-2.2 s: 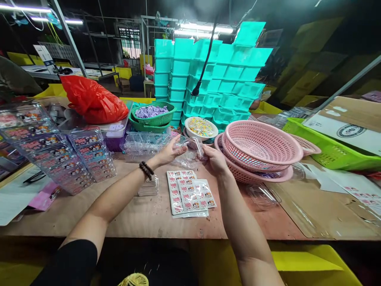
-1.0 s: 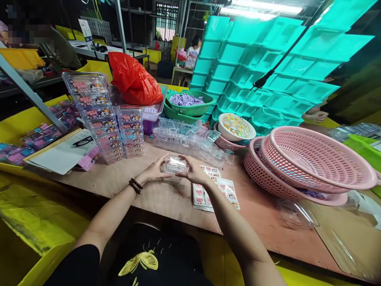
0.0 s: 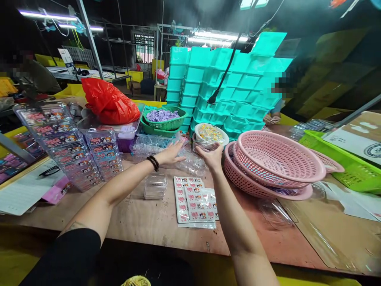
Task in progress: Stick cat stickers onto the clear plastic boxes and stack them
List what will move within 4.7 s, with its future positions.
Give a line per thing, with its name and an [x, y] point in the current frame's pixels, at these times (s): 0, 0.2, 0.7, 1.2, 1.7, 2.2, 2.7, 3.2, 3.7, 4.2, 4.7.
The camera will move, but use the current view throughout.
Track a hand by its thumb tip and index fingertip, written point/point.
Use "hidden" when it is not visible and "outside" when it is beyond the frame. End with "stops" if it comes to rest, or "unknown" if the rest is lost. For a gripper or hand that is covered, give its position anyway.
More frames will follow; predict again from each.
clear plastic box: [207, 147] [193, 152] [155, 173] [154, 178] stops
clear plastic box: hidden hidden hidden hidden hidden [181, 146] [176, 148] [152, 168] [153, 169] [154, 168] [155, 164]
left hand: [187, 159]/[186, 142] [185, 145]/[186, 145] [151, 169]/[155, 161] [153, 189]/[151, 164] [158, 155]/[159, 139] [175, 154]/[181, 143] [175, 162]/[178, 139] [150, 186]/[147, 153] [151, 184]/[151, 159] [151, 184]/[151, 159] [132, 160]/[137, 141]
right hand: [192, 147]/[209, 138] [180, 155]/[209, 140] [156, 183]/[157, 162] [155, 183]/[155, 167] [179, 141]/[182, 147] [186, 141]/[185, 144] [185, 143]/[183, 141] [158, 177]/[160, 156] [158, 178]/[161, 160] [158, 178]/[161, 159] [170, 137]/[174, 142]

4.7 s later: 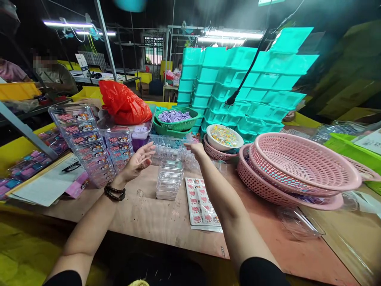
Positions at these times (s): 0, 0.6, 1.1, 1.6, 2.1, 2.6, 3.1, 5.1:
clear plastic box: hidden [185, 162] [180, 172] [179, 171] [173, 169] [172, 162] [172, 153] [173, 156]
cat sticker sheet: [207, 204] [207, 204] [207, 204] [207, 204] [207, 204] [207, 204] [207, 204] [217, 217]
left hand: [150, 161]/[153, 142] [182, 178]/[181, 134] [179, 187]/[172, 148] [175, 186]/[171, 152] [169, 184]/[165, 150] [164, 175]/[157, 143] [167, 177]/[160, 153] [211, 213]/[200, 193]
right hand: [184, 139]/[187, 143] [205, 153]/[186, 162] [184, 176]/[187, 155] [183, 180]/[185, 154] [176, 179]/[179, 155] [176, 176]/[178, 146] [175, 169]/[177, 145] unknown

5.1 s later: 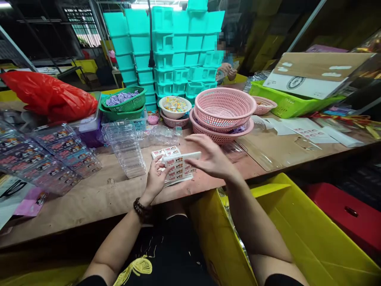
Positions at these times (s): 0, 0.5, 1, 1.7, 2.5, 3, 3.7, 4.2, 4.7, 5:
cat sticker sheet: [179, 168] [167, 190] [149, 187] [122, 185] [79, 160] [84, 159] [87, 155] [87, 155] [88, 157] [89, 154]
cat sticker: hidden hidden hidden [135, 161] [117, 135] [119, 135] stops
left hand: [172, 166]/[162, 156] [161, 177]/[159, 168] [147, 177]/[151, 177] [116, 183]/[126, 184] [108, 142]/[113, 121] [113, 140]/[118, 123] [116, 134]/[118, 124] [116, 134]/[118, 125] [112, 132]/[111, 119] [69, 131]/[86, 129]

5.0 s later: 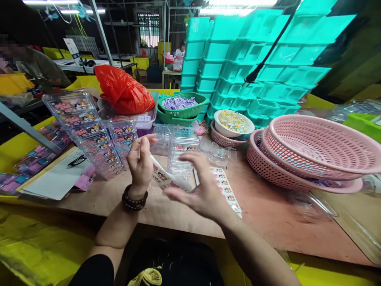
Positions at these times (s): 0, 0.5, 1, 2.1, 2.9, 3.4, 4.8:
cat sticker sheet: [167, 178] [180, 195] [185, 197] [131, 219] [156, 214] [147, 200] [151, 182]
cat sticker: hidden hidden hidden [186, 167] [182, 173] [184, 162] [181, 158]
left hand: [145, 139]/[154, 137] [178, 185]/[174, 183] [182, 188]/[182, 184] [148, 167]/[151, 188] [176, 173]/[174, 175] [169, 166]/[161, 139] [175, 157]/[178, 135]
right hand: [174, 174]/[180, 160] [179, 187]/[183, 188] [184, 188]/[183, 186] [191, 165]/[194, 168] [190, 170]/[194, 162] [192, 162]/[194, 165] [187, 158]/[189, 161]

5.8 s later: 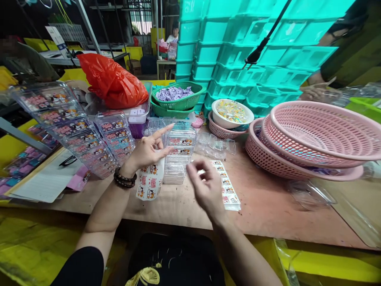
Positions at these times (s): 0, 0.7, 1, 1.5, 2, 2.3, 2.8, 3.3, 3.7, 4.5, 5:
cat sticker sheet: [149, 180] [175, 195] [175, 202] [183, 211] [164, 211] [164, 211] [146, 179] [148, 176] [151, 175] stops
cat sticker: hidden hidden hidden [222, 199] [179, 185] [178, 181] [177, 164] [176, 162] stops
left hand: [171, 148]/[171, 127] [168, 197]/[167, 184] [173, 195]/[174, 195] [169, 198]/[166, 200] [172, 187]/[170, 186] [170, 183]/[169, 181] [165, 167]/[156, 116] [167, 164]/[169, 123] [169, 162]/[169, 124] [171, 160]/[169, 125] [169, 159]/[168, 124]
right hand: [184, 167]/[187, 167] [177, 201]/[180, 199] [186, 198]/[183, 192] [212, 200]/[215, 200] [188, 187]/[187, 174] [191, 181]/[190, 184] [185, 163]/[186, 166] [182, 161]/[183, 164] [182, 161]/[182, 164] [181, 161]/[183, 163] [182, 159]/[192, 154]

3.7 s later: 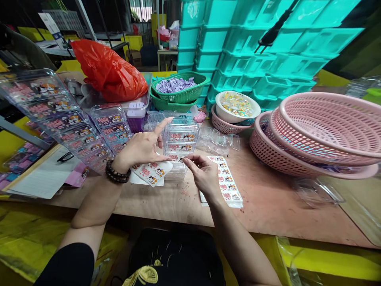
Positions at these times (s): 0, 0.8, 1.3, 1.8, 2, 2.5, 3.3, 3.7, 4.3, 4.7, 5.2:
cat sticker sheet: [151, 172] [152, 172] [152, 171] [165, 190] [169, 205] [174, 210] [155, 218] [133, 201] [146, 192] [149, 191] [151, 191]
cat sticker: hidden hidden hidden hidden hidden hidden [192, 179] [174, 168] [173, 166] stops
left hand: [169, 158]/[170, 118] [171, 156]/[170, 119] [170, 155]/[169, 117] [163, 171]/[148, 131] [164, 189]/[162, 164] [173, 194]/[172, 192] [153, 196]/[148, 196] [153, 166]/[155, 149] [169, 170]/[167, 147] [170, 169]/[170, 150] [170, 167]/[169, 152]
right hand: [184, 157]/[184, 160] [183, 157]/[184, 159] [184, 155]/[194, 150] [165, 192]/[171, 176] [179, 184]/[185, 189] [184, 195]/[186, 192] [199, 184]/[196, 183] [179, 167]/[179, 169] stops

